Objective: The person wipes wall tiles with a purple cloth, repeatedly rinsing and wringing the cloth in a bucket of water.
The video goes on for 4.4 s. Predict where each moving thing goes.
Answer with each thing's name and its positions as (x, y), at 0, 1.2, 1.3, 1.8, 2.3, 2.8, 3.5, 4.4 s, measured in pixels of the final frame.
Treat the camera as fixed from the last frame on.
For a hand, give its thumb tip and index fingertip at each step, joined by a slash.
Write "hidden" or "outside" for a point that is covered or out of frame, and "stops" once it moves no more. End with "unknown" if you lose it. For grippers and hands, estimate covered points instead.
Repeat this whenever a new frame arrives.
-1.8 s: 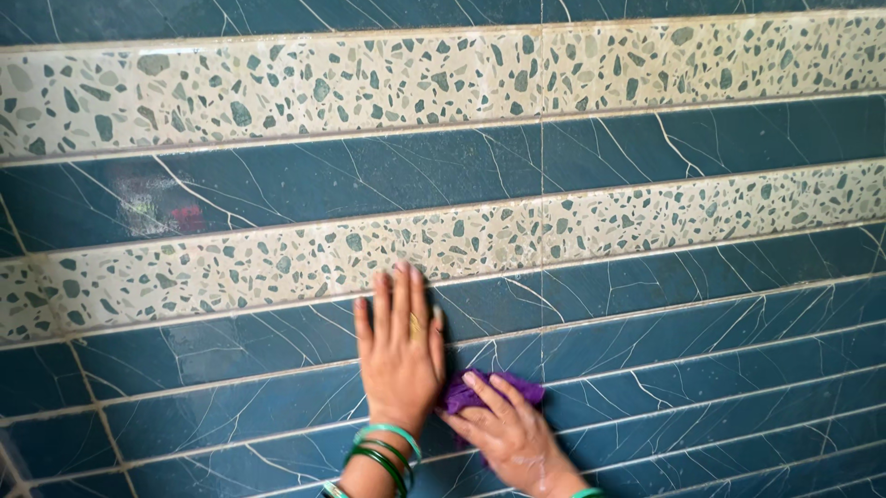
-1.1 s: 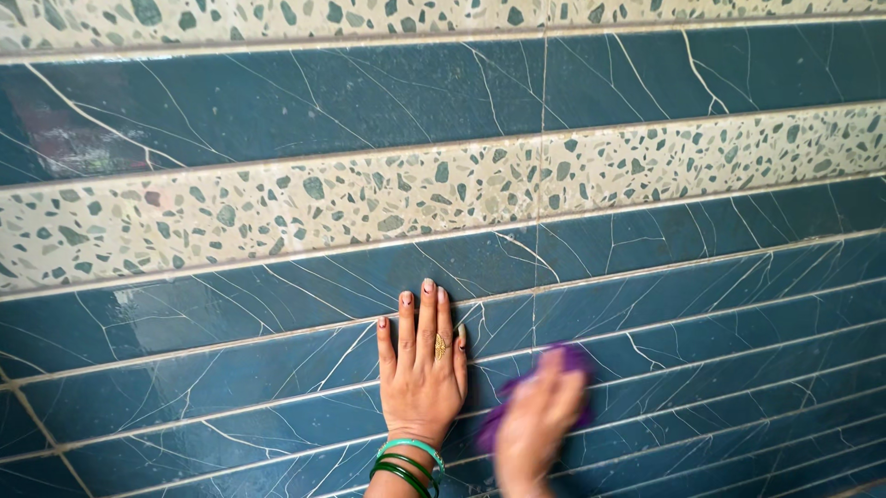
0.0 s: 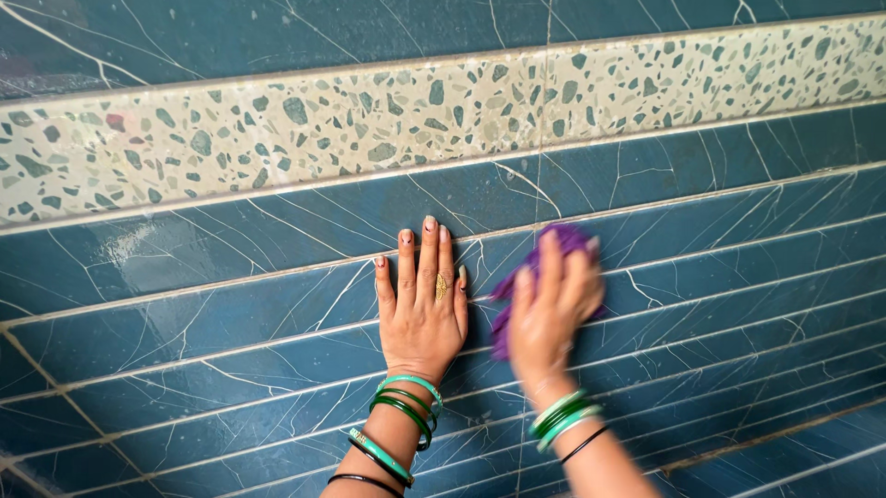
purple cloth: (548, 284) (634, 338) (597, 348) (648, 306) (496, 393) (655, 366) (570, 381) (583, 408)
left hand: (459, 277)/(441, 228) (460, 279)/(444, 230) (460, 279)/(443, 230) (463, 279)/(450, 233) (469, 287)/(455, 237) (479, 293)/(467, 244) (506, 348)/(520, 301) (531, 385)/(539, 330)
right hand: (523, 272)/(551, 238) (640, 323)/(678, 310) (600, 336)/(639, 324) (660, 288)/(698, 274) (492, 373)/(540, 357) (689, 339)/(706, 351) (574, 356)/(614, 343) (600, 377)/(631, 380)

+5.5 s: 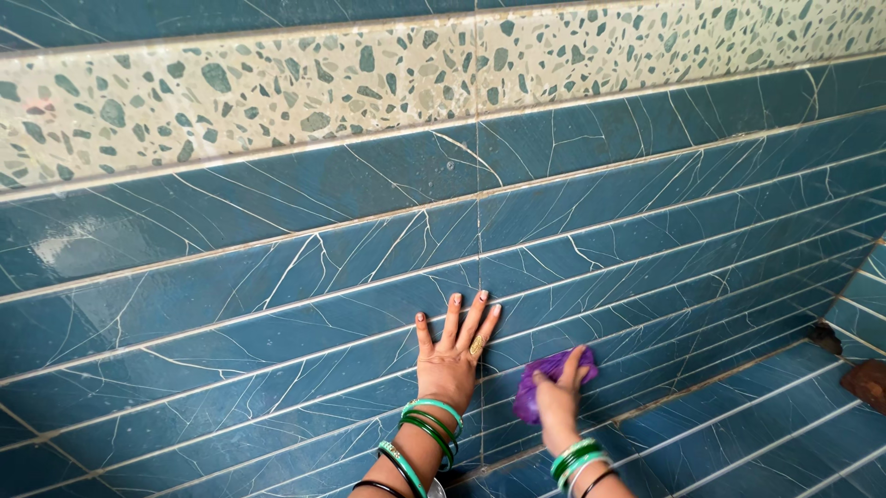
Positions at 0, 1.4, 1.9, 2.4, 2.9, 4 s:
purple cloth: (554, 382) (532, 385) (549, 353) (531, 252) (433, 280) (210, 200)
left hand: (456, 352)/(498, 306) (467, 360)/(508, 312) (460, 367)/(511, 332) (324, 261)/(296, 214) (301, 275)/(259, 230) (92, 152)/(23, 63)
right hand: (538, 371)/(585, 346) (517, 397)/(561, 346) (522, 349)/(576, 322) (517, 245)/(567, 206) (398, 304)/(393, 256) (200, 236)/(112, 190)

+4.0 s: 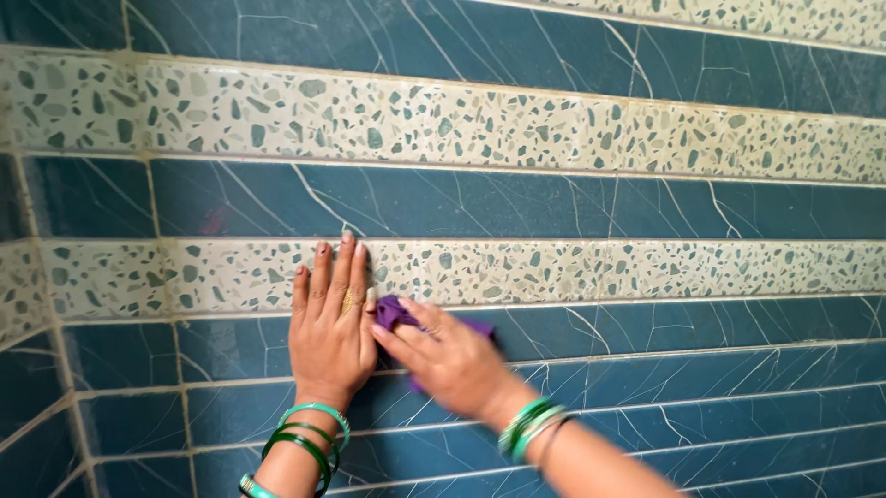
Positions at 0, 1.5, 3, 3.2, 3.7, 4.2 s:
purple cloth: (426, 336) hidden (428, 394) (506, 181) (409, 448) (472, 187)
left hand: (367, 295)/(357, 244) (357, 293)/(344, 239) (332, 280)/(307, 225) (331, 278)/(306, 223) (330, 283)/(310, 227) (317, 283)/(307, 226)

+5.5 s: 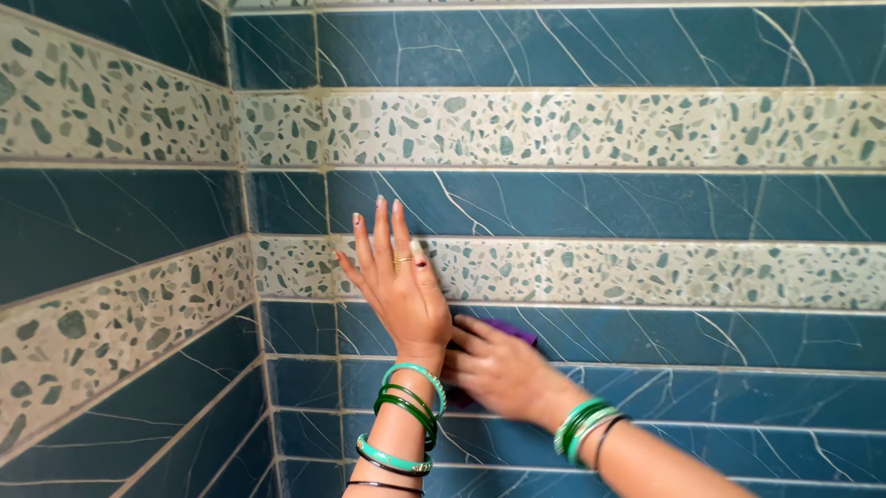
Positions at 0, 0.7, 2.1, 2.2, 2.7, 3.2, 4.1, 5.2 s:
purple cloth: (487, 357) (572, 350) (732, 393) (645, 419) (845, 488) outside (688, 416) outside
left hand: (416, 253)/(398, 204) (489, 276)/(478, 230) (594, 327)/(582, 279) (597, 328)/(584, 280) (612, 362)/(620, 318) (620, 388)/(638, 346) (645, 433)/(664, 388) (670, 468)/(693, 374)
right hand: (465, 375)/(444, 355) (558, 359)/(555, 317) (709, 404)/(744, 367) (632, 432)/(639, 393) (804, 470)/(859, 453) outside (664, 442)/(695, 396) (795, 482)/(865, 494)

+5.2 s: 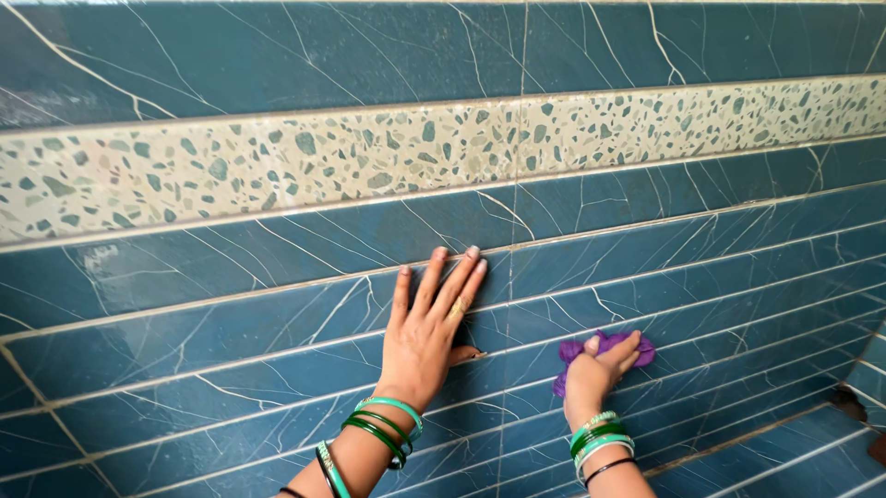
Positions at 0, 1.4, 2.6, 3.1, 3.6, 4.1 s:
purple cloth: (601, 360) (505, 404) (575, 426) (506, 437) (510, 464) (545, 389)
left hand: (475, 361)/(485, 266) (461, 394)/(503, 317) (459, 404)/(511, 352) (474, 414)/(514, 351) (462, 411)/(514, 356) (476, 407)/(516, 358)
right hand: (588, 339)/(637, 334) (475, 424)/(520, 382) (546, 413)/(607, 390) (489, 449)/(535, 421) (497, 448)/(531, 437) (510, 409)/(567, 373)

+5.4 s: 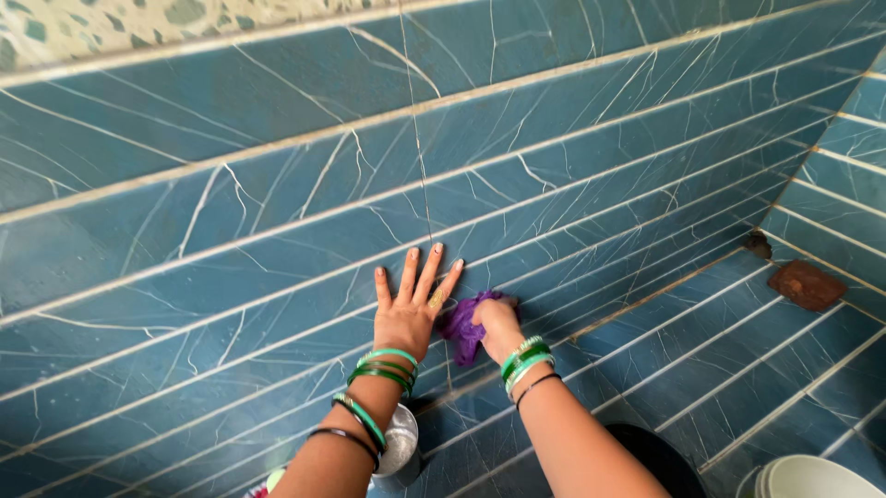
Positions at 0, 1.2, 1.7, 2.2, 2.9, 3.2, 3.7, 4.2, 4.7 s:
purple cloth: (472, 324) (450, 263) (449, 172) (336, 130) (375, 144) (375, 190) (457, 168) (521, 140) (384, 105)
left hand: (414, 317)/(461, 264) (415, 239)/(395, 142) (274, 148)/(265, 52) (270, 125)/(247, 39) (290, 127)/(258, 45) (297, 125)/(257, 50) (313, 128)/(267, 56) (327, 130)/(270, 60) (336, 128)/(276, 63)
right hand: (474, 315)/(493, 300) (431, 283)/(449, 226) (471, 122)/(485, 95) (318, 105)/(300, 24) (371, 115)/(418, 52) (387, 166)/(353, 133) (481, 138)/(512, 98) (521, 110)/(544, 56) (393, 73)/outside

